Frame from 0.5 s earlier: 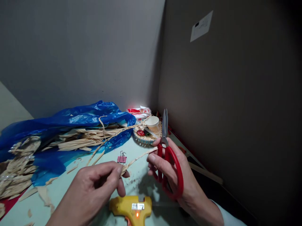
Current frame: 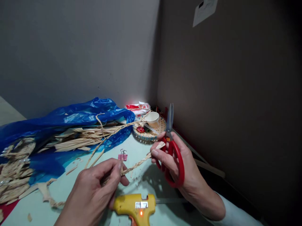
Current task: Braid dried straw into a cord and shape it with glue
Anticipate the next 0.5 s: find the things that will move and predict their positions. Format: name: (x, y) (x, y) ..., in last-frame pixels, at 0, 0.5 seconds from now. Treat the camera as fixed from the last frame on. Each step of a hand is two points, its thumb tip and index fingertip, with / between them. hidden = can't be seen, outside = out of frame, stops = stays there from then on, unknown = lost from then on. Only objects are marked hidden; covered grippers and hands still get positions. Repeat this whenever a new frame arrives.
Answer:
red-handled scissors: (169, 138) (173, 134)
left hand: (127, 162)/(127, 183) (133, 166)/(129, 176)
right hand: (150, 147)/(159, 139) (157, 137)/(163, 134)

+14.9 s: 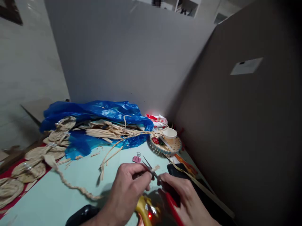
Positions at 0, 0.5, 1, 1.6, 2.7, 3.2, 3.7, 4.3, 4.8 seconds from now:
red-handled scissors: (163, 184) (163, 185) (162, 183) (165, 174) (161, 174) (161, 174) (161, 174) hidden hidden
braided straw cord: (93, 198) (98, 198) (94, 197) (96, 194) (121, 207) (137, 192) outside outside (122, 205)
left hand: (151, 173)/(148, 189) (152, 172)/(147, 189) (152, 171)/(146, 188) (158, 169)/(157, 175) unknown
right hand: (159, 190)/(162, 199) (162, 193)/(166, 199) (161, 193)/(163, 195) (165, 180)/(163, 178) outside/(123, 209) outside outside (165, 180)/(160, 180) (154, 161)/(149, 163)

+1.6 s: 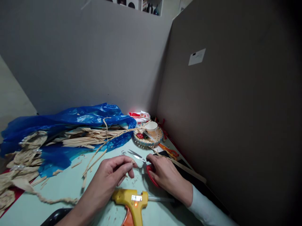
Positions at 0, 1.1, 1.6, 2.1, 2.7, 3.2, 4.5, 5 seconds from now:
red-handled scissors: (148, 164) (144, 165) (144, 165) (144, 165) hidden hidden (143, 172) (136, 181)
braided straw cord: (71, 201) (94, 204) (109, 186) outside (94, 223) (94, 201) (82, 198) (93, 208)
right hand: (150, 169)/(148, 168) outside/(100, 205) (101, 217)/(115, 216) outside (119, 167)/(124, 170) (124, 155)/(123, 158) (135, 189)/(137, 176) (127, 193)/(130, 187)

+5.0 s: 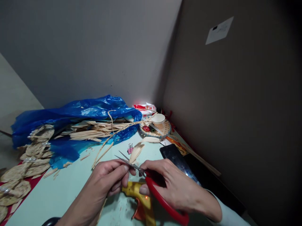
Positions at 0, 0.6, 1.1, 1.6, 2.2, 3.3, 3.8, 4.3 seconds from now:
red-handled scissors: (146, 176) (146, 184) (134, 209) (145, 169) (151, 152) (154, 156) stops
braided straw cord: (103, 205) (101, 216) outside outside outside hidden hidden outside
left hand: (134, 163)/(130, 180) (132, 171)/(131, 185) (112, 200)/(112, 216) (82, 205)/(91, 205) (89, 164)/(92, 169) (72, 179)/(72, 188) unknown
right hand: (137, 189)/(140, 182) (146, 191)/(141, 190) (139, 214)/(134, 221) (148, 176)/(148, 176) (155, 158)/(155, 153) outside/(80, 211) unknown

